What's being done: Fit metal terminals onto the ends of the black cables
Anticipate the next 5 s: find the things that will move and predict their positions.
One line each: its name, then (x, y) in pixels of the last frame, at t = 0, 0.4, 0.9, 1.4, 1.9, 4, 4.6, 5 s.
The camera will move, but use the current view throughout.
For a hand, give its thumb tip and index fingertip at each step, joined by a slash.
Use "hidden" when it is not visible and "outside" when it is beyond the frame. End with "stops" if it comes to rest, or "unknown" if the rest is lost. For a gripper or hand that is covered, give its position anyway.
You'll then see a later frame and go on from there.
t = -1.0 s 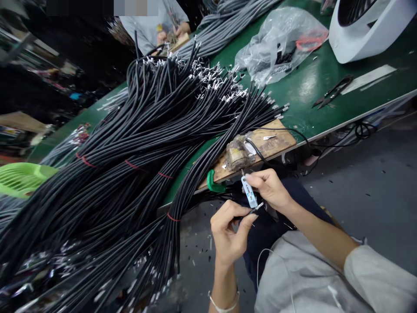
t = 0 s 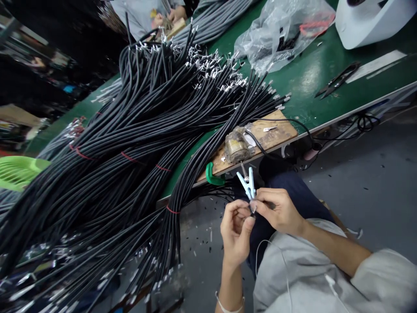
bunch of black cables with twisted tips: (218, 193) (219, 192) (220, 191) (222, 194) (217, 194) (112, 96) (126, 120) (126, 120)
left hand: (251, 219)/(246, 208) (248, 220)/(244, 221) (253, 208)/(254, 213) (256, 222)/(256, 226) (258, 215)/(262, 210) (173, 110)/(165, 88) (203, 160)/(191, 153) (216, 150)/(208, 150)
right hand: (254, 196)/(260, 209) (253, 168)/(238, 190) (251, 167)/(240, 189) (262, 187)/(256, 198) (261, 207)/(264, 210) (290, 196)/(289, 194) (291, 195)/(290, 194) (289, 196)/(287, 196)

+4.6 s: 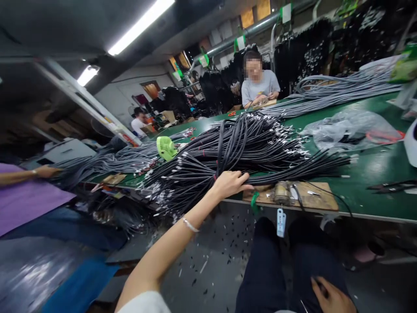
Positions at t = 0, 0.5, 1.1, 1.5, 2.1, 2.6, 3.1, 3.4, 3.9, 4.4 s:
bunch of black cables with stripped ends: (277, 177) (277, 181) (287, 199) (254, 275) (255, 237) (254, 235) (257, 230) (256, 230) stops
left hand: (251, 188)/(245, 179) (263, 186)/(256, 184) (307, 204)/(314, 187) (302, 308)/(303, 295) (274, 264)/(269, 278) (271, 265)/(271, 270) (271, 260)/(275, 266) (272, 257)/(272, 274) (271, 256)/(269, 265) (270, 251)/(271, 263)
right hand: (314, 283)/(313, 281) (312, 281)/(308, 282) (303, 253)/(302, 248) unknown

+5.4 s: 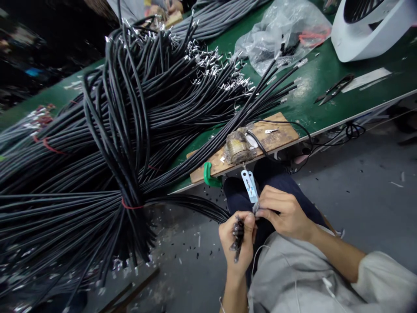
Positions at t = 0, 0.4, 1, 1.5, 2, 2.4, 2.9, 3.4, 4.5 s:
bunch of black cables with stripped ends: (224, 217) (224, 208) (223, 204) (223, 203) (224, 215) (224, 216) (228, 214) (229, 211) (224, 208)
left hand: (251, 214)/(256, 225) (262, 218)/(259, 221) (258, 208)/(257, 210) (253, 225)/(255, 219) (261, 226)/(257, 225) (255, 221)/(259, 231) (259, 221)/(258, 234) (270, 223)/(265, 224) (261, 221)/(262, 220)
right hand: (257, 215)/(258, 217) (253, 200)/(264, 210) (252, 168)/(244, 190) (268, 189)/(268, 193) (254, 213)/(260, 220) (257, 209)/(253, 214) (258, 213)/(263, 219) (266, 216)/(269, 213) (266, 181)/(263, 188)

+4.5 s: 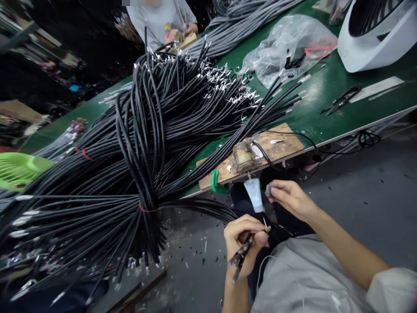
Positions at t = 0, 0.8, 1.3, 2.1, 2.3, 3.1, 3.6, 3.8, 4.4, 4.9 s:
bunch of black cables with stripped ends: (229, 216) (234, 221) (235, 222) (235, 219) (232, 217) (229, 212) (234, 218) stops
left hand: (265, 232)/(267, 231) (264, 230)/(268, 246) (269, 230)/(273, 247) (263, 228)/(268, 238) (268, 230)/(268, 233) (261, 220)/(261, 223) (273, 231)/(267, 232) (263, 228)/(263, 228) (262, 226)/(267, 240) (271, 222)/(272, 223)
right hand: (270, 190)/(268, 198) (265, 219)/(262, 223) (266, 207)/(266, 206) (269, 227)/(270, 226) (272, 227)/(274, 226) (262, 176)/(254, 198) (262, 231)/(263, 230) (264, 216)/(267, 225) (266, 219)/(260, 208) (279, 201)/(281, 195)

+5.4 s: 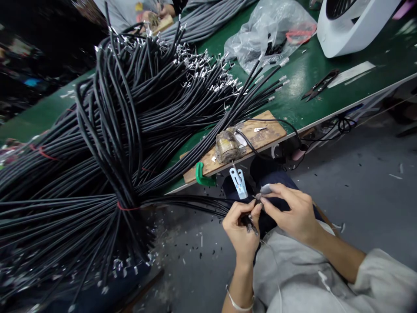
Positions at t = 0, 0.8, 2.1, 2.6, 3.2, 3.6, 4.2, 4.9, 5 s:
bunch of black cables with stripped ends: (223, 207) (224, 208) (218, 208) (219, 203) (216, 200) (218, 200) (219, 205) stops
left hand: (259, 205)/(258, 210) (259, 203)/(259, 208) (238, 207)/(246, 218) (251, 217)/(252, 224) (246, 210)/(243, 211) (246, 211)/(249, 213) (253, 216)/(253, 215) (257, 208)/(254, 209) (258, 208)/(255, 209)
right hand: (264, 196)/(262, 192) (264, 193)/(259, 182) (250, 210)/(250, 210) (253, 209)/(259, 221) (233, 169)/(236, 186) (251, 167)/(242, 186) (249, 205)/(254, 209) (252, 201)/(253, 204) (252, 203)/(255, 205)

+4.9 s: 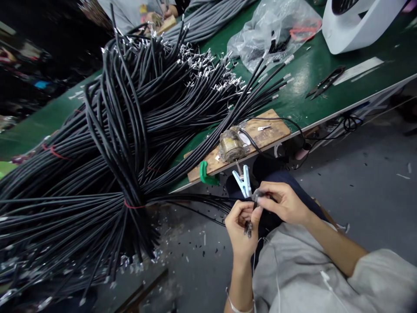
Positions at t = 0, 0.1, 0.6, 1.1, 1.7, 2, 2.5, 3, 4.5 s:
bunch of black cables with stripped ends: (225, 204) (226, 204) (227, 203) (226, 203) (223, 202) (219, 197) (221, 197) (223, 203) (226, 204)
left hand: (260, 207)/(257, 209) (262, 207)/(259, 208) (259, 207)/(263, 214) (258, 207)/(258, 220) (261, 212)/(257, 213) (251, 211)/(247, 208) (247, 211)/(251, 213) (261, 213)/(256, 214) (261, 216)/(257, 226)
right hand: (256, 200)/(256, 203) (255, 202)/(259, 204) (258, 197)/(256, 200) (254, 199)/(260, 205) (254, 182)/(260, 187) (241, 167)/(238, 183) (255, 168)/(248, 183) (254, 203)/(255, 210) (254, 201)/(258, 205)

